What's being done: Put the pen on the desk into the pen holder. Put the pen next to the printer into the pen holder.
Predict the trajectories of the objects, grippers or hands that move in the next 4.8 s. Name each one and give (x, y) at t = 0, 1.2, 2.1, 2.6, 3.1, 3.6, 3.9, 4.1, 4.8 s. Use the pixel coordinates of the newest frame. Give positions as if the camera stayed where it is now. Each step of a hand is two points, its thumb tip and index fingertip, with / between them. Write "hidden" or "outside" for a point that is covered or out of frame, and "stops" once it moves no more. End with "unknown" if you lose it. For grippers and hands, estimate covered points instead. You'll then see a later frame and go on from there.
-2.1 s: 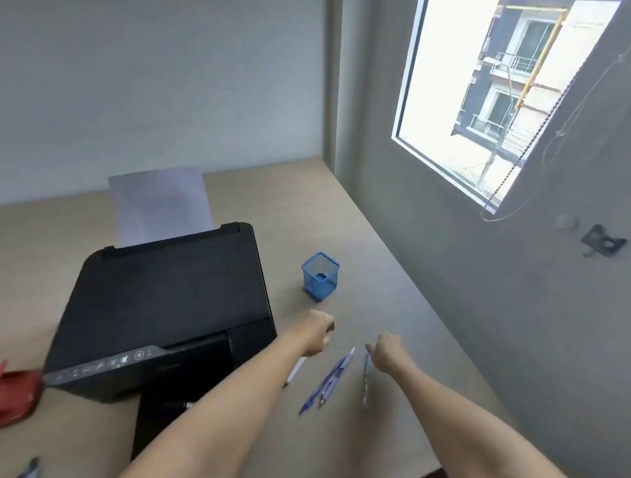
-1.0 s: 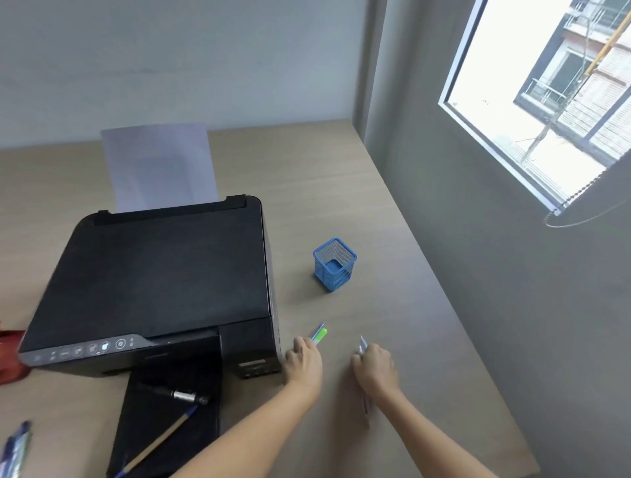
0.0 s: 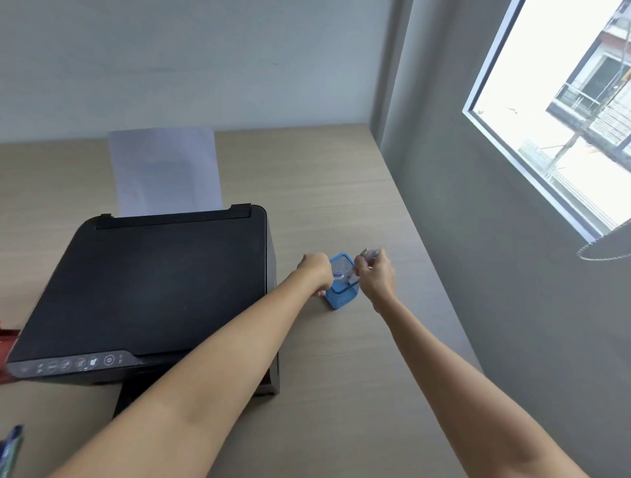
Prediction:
tan pen with blue ends: hidden (137, 461) (290, 283) hidden hidden hidden hidden hidden hidden
black and silver marker: hidden (148, 417) (366, 301) hidden hidden hidden hidden hidden hidden
green and pink pen: hidden outside outside outside outside outside outside outside (55, 453)
left hand: (322, 287)/(318, 284) (121, 468)/(121, 459) (266, 277)/(274, 279) (315, 278)/(323, 272) (195, 269)/(205, 247) outside outside outside outside
right hand: (360, 257)/(363, 263) (180, 432)/(185, 408) (403, 311)/(396, 312) (354, 273)/(355, 277) (278, 242)/(281, 226) outside outside outside (14, 449)/(42, 434)

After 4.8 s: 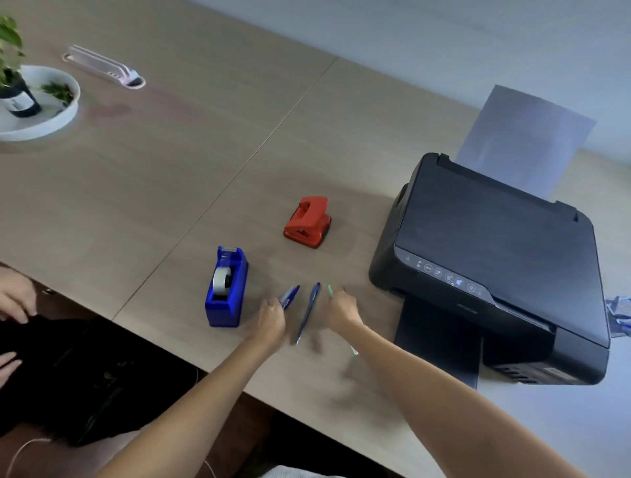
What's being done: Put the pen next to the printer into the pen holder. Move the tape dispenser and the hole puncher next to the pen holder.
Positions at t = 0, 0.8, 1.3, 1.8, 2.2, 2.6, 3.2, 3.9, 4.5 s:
light blue patterned pen: (283, 299) (425, 179) outside hidden hidden hidden hidden hidden hidden
pen with dark blue cap: (288, 302) (439, 179) outside outside outside hidden hidden hidden hidden
slim blue pen: (308, 312) (528, 211) outside hidden hidden hidden hidden hidden hidden
green and pink pen: (341, 318) (499, 264) outside outside outside hidden hidden hidden hidden
blue mesh pen holder: (619, 317) (619, 317) (619, 317) (619, 317) (619, 317) (622, 318) (622, 299) (622, 310) (622, 310)
left hand: (277, 307)/(274, 307) (422, 195)/(417, 205) outside (622, 306)/(616, 306) outside/(610, 287) (625, 288)/(624, 309) (614, 274)/(619, 296) (572, 192)/(551, 204) (245, 262)/(223, 250)
right hand: (331, 301)/(336, 300) (511, 214)/(493, 230) outside outside outside outside/(619, 320) outside/(614, 296) (592, 207)/(582, 216) (330, 213)/(330, 222)

